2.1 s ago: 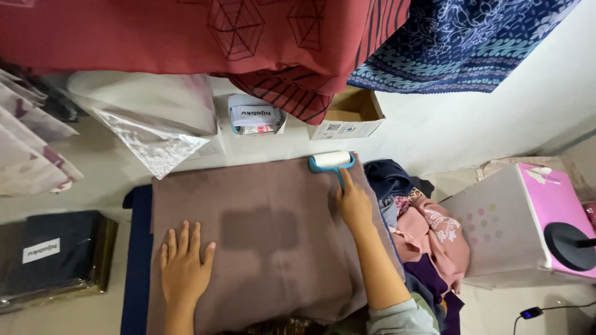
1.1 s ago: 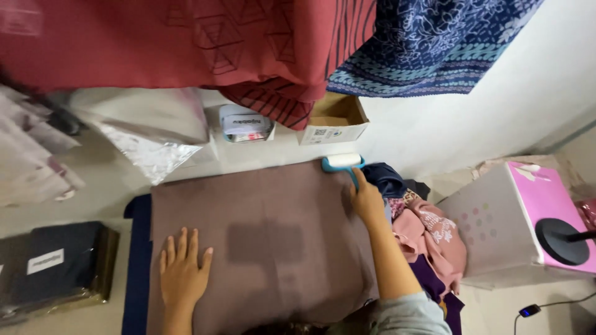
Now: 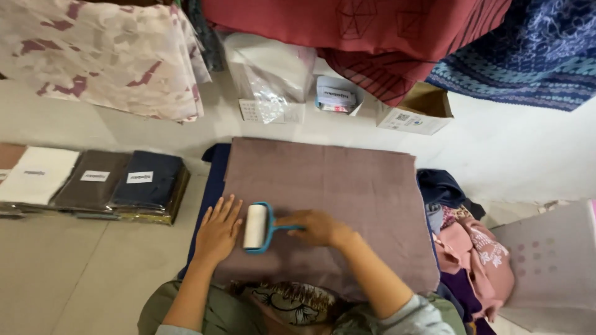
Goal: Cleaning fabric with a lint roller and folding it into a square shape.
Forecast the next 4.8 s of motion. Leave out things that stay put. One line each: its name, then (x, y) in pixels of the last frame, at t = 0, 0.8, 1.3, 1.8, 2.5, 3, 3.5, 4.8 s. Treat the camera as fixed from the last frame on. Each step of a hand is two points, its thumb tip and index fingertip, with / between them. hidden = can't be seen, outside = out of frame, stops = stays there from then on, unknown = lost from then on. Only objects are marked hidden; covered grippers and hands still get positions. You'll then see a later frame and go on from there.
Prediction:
blue lint roller: (266, 228) (439, 206) (451, 122) stops
mauve-brown fabric: (323, 219) (323, 219) (328, 227) (322, 221) (323, 227) (337, 180) (329, 189) (327, 203)
left hand: (241, 221)/(241, 202) (240, 226)/(236, 205) (215, 243)/(208, 234) (219, 283)/(200, 283) (207, 276)/(207, 286) (222, 154)/(218, 159) (218, 178)/(210, 184) (255, 222)/(247, 199)
right hand: (293, 234)/(279, 224) (471, 230)/(461, 206) (491, 161)/(470, 138) (441, 290)/(441, 301) (443, 293)/(445, 299) (468, 177)/(464, 181) (456, 201)/(458, 205) (413, 232)/(426, 214)

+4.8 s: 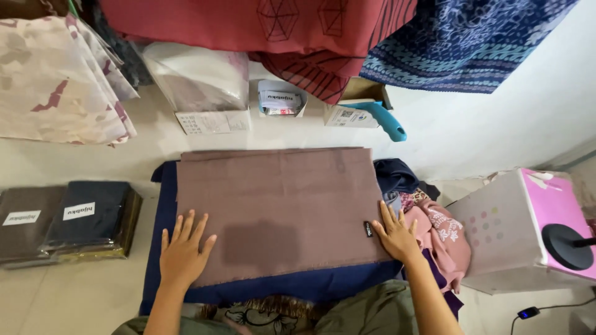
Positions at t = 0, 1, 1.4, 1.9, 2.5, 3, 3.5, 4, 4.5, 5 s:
blue lint roller: (378, 114) (254, 243) (191, 185) (295, 266) (263, 202) (308, 209) (316, 215) (340, 194) (356, 220) (371, 185)
left hand: (214, 239)/(203, 216) (182, 228)/(175, 214) (183, 232)/(174, 215) (211, 233)/(190, 214) (211, 235)/(189, 215) (211, 236)/(191, 216) (210, 237)/(190, 217) (208, 239)/(189, 219) stops
right hand: (373, 223)/(382, 203) (276, 264)/(272, 238) (204, 204)/(202, 184) (308, 295)/(306, 271) (273, 230)/(273, 207) (315, 241)/(318, 216) (325, 247)/(327, 224) (344, 221)/(350, 201) (364, 252)/(367, 229) (378, 209)/(383, 191)

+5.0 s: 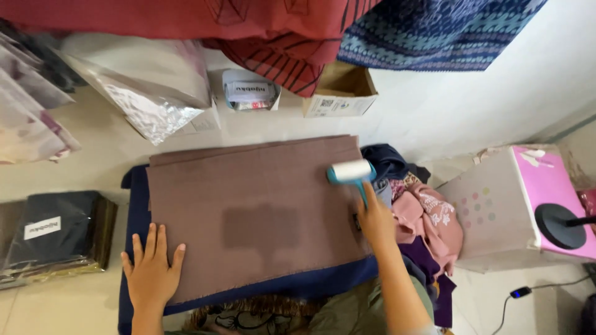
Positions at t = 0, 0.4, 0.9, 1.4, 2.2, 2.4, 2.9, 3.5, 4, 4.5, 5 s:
blue lint roller: (354, 177) (355, 173) (396, 240) (355, 76) (359, 99) stops
mauve-brown fabric: (258, 214) (258, 214) (258, 214) (264, 219) (263, 201) (259, 197) (260, 182) (256, 179) (258, 181) (262, 215) (266, 224)
left hand: (183, 248)/(159, 229) (180, 247)/(156, 228) (185, 250)/(161, 230) (161, 254)/(156, 249) (159, 224)/(162, 227) (170, 229)/(167, 229) (153, 202)/(146, 199) (162, 179)/(156, 176) (149, 222)/(146, 220) (137, 269)/(133, 266) (145, 248)/(134, 246)
right hand: (362, 202)/(366, 183) (364, 199)/(367, 180) (417, 275)/(416, 248) (374, 110)/(375, 84) (310, 264)/(309, 237) (350, 238)/(346, 228) (369, 172)/(368, 166) (352, 161)/(347, 152) (368, 183)/(369, 183) (393, 215)/(395, 213) (391, 209)/(383, 199)

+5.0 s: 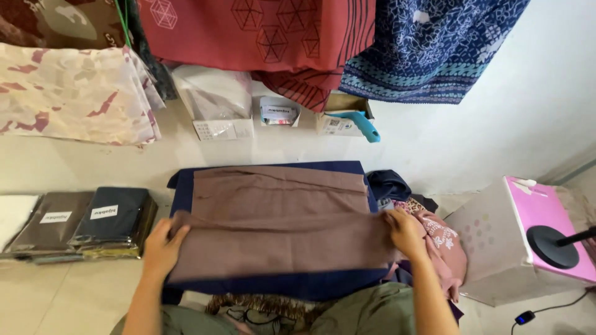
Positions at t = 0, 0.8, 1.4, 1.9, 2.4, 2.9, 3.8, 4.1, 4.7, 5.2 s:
mauve-brown fabric: (282, 223) (287, 226) (281, 238) (287, 257) (287, 257) (283, 255) (281, 243) (284, 244) (283, 239) (289, 234)
left hand: (188, 231)/(180, 230) (203, 234)/(195, 234) (187, 232)/(181, 230) (196, 262)/(187, 259) (218, 241)/(217, 235) (217, 232)/(216, 230) (186, 255)/(174, 239) (192, 270)/(182, 256) (190, 256)/(184, 250) (185, 215)/(180, 216)
right hand: (389, 221)/(382, 213) (379, 228)/(371, 216) (389, 232)/(377, 221) (378, 249)/(375, 243) (348, 232)/(350, 225) (350, 205)/(351, 200) (376, 247)/(379, 226) (375, 257)/(380, 248) (383, 251)/(385, 247) (393, 215)/(398, 214)

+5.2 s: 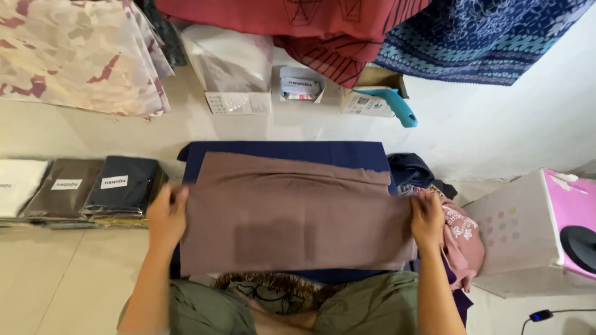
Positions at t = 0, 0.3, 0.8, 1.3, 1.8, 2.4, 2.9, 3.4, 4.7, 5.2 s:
mauve-brown fabric: (298, 216) (296, 216) (292, 225) (293, 231) (295, 301) (297, 264) (289, 197) (288, 193) (294, 225) (291, 222)
left hand: (188, 191)/(182, 191) (208, 170)/(205, 170) (194, 181)/(188, 177) (203, 224)/(200, 216) (183, 276)/(177, 272) (152, 214)/(149, 208) (202, 142)/(198, 144) (206, 153)/(194, 140) (196, 258)/(180, 255) (178, 261)/(171, 254)
right hand: (411, 201)/(417, 202) (386, 182)/(387, 178) (386, 188)/(389, 184) (387, 228)/(386, 218) (407, 280)/(401, 260) (440, 210)/(441, 199) (375, 150)/(381, 152) (372, 153)/(379, 144) (394, 250)/(405, 239) (402, 246)/(408, 236)

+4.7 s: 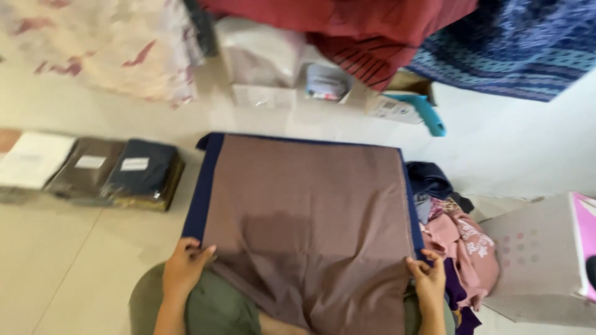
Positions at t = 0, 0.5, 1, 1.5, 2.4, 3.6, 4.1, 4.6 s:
blue lint roller: (421, 107) (421, 107) (421, 107) (421, 107) (421, 107) (420, 98) (402, 153) (223, 178)
mauve-brown fabric: (309, 228) (306, 226) (314, 212) stops
left hand: (212, 253)/(197, 249) (194, 255)/(188, 247) (257, 224)/(251, 203) (282, 209)/(280, 189) (254, 172)/(241, 152) (227, 161)/(229, 153) (182, 189)/(187, 183) (184, 196)/(189, 186)
right hand: (412, 264)/(423, 254) (420, 261)/(427, 251) (333, 241)/(334, 217) (318, 224)/(316, 201) (388, 172)/(398, 158) (437, 118)/(441, 96) (404, 199)/(424, 185) (239, 202)/(235, 184)

